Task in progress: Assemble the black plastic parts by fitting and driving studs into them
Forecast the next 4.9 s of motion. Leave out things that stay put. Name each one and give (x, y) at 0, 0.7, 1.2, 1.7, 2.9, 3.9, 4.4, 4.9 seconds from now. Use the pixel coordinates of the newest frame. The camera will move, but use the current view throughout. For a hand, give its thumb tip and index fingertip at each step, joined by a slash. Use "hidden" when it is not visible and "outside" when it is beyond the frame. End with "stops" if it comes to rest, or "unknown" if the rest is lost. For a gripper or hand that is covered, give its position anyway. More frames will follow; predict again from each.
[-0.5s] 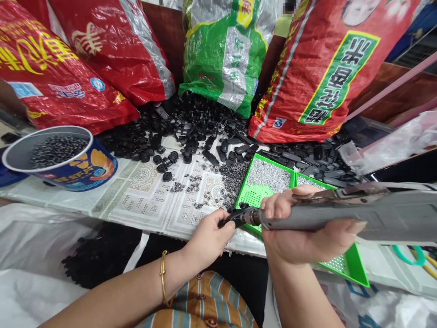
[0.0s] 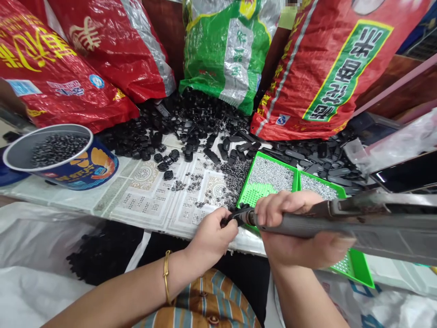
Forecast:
grey electric screwdriver: hidden hidden (406, 221) (276, 183) stops
black plastic assembly with round socket: (237, 216) (249, 217) (248, 218) (239, 220) (158, 203) (166, 206) (168, 207) (180, 208)
left hand: (236, 222)/(232, 226) (242, 224)/(238, 228) (238, 228)/(235, 232) (223, 243)/(226, 235) (154, 199)/(160, 197) (168, 204)/(174, 198) (165, 202)/(175, 198) (178, 202)/(182, 205)

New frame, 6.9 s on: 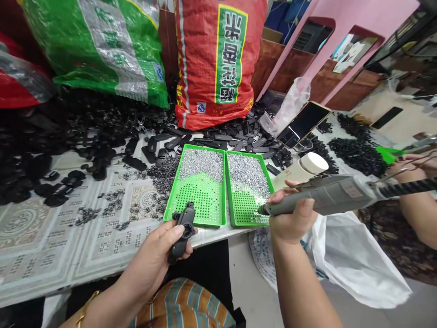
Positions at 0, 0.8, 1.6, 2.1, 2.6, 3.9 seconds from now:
grey electric screwdriver: (324, 196) (323, 198) (287, 223) (280, 213) (276, 217) hidden
left hand: (184, 225)/(191, 229) (186, 226)/(192, 231) (191, 226)/(192, 231) (190, 224)/(193, 229) (185, 222)/(187, 232) (90, 166)/(102, 161)
right hand: (310, 199)/(290, 184) (308, 199)/(292, 185) (370, 238)/(274, 197) (287, 229)/(234, 201) (258, 255)/(219, 225) unknown

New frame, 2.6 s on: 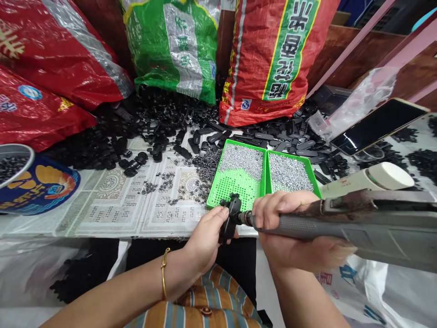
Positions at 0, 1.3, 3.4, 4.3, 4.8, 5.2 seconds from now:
grey electric screwdriver: (348, 223) hidden (289, 158) stops
black plastic frame with small wheels: hidden hidden (142, 143) (126, 208) (118, 213) (126, 200)
left hand: (231, 210)/(230, 219) (159, 149)/(165, 146) (136, 133)/(143, 139) (119, 199)/(125, 197) (121, 203)/(125, 198) (134, 205)/(134, 195)

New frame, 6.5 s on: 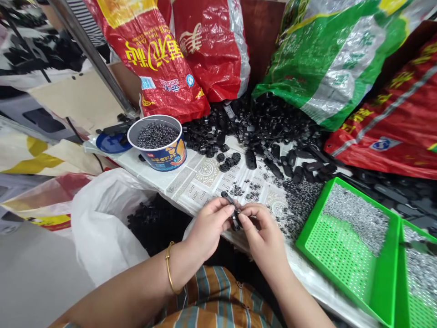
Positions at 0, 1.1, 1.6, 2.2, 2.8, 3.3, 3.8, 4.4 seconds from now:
black plastic frame with small wheels: (234, 212) (237, 226) (235, 216) (232, 210) (232, 209) (235, 208) stops
left hand: (236, 208)/(236, 208) (241, 217)/(240, 219) (237, 207)/(236, 211) (231, 204)/(230, 207) (233, 206)/(230, 208) (242, 209)/(240, 206) (241, 214)/(238, 212) (240, 212)/(239, 212)
right hand: (244, 216)/(243, 218) (242, 211)/(247, 218) (244, 216)/(247, 224) (265, 188)/(264, 188) (263, 183)/(262, 184) (250, 216)/(243, 215) (246, 217)/(246, 222) (244, 218)/(247, 227)

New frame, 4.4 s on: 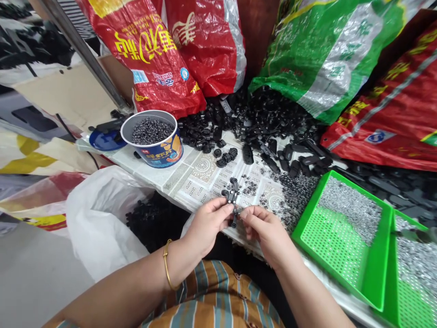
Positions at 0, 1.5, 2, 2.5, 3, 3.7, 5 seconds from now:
black plastic frame with small wheels: (232, 201) (235, 201) (235, 203) (252, 216) (281, 223) (287, 223) (278, 227)
black plastic oblong cover: (248, 154) (248, 154) (248, 154) (248, 154) (250, 157) (260, 193) (260, 214)
left hand: (236, 206)/(235, 206) (242, 214)/(241, 205) (242, 216)/(239, 206) (252, 226)/(256, 217) (251, 152)/(260, 154) (277, 200)/(269, 191) (268, 211)/(268, 202)
right hand: (241, 212)/(244, 221) (242, 213)/(247, 220) (241, 212)/(248, 220) (255, 203)/(245, 196) (283, 202)/(278, 208) (290, 208)/(285, 203) (277, 212)/(274, 210)

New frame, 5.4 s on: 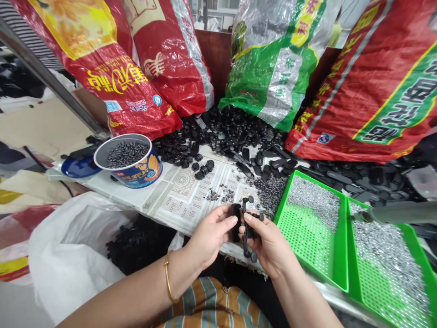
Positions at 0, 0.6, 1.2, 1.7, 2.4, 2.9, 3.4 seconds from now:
black plastic frame with small wheels: (247, 230) (247, 231) (246, 233) (244, 229) (245, 232) (244, 232) (236, 232)
left hand: (240, 219)/(240, 209) (238, 216)/(235, 206) (232, 213)/(234, 205) (235, 217)/(238, 204) (235, 220)/(235, 204) (235, 223)/(235, 207) (232, 214)/(235, 207)
right hand: (244, 215)/(245, 213) (242, 217)/(243, 217) (242, 217)/(241, 217) (239, 216)/(238, 217) (240, 215)/(242, 216) (240, 218)/(240, 219) (232, 220)/(236, 216)

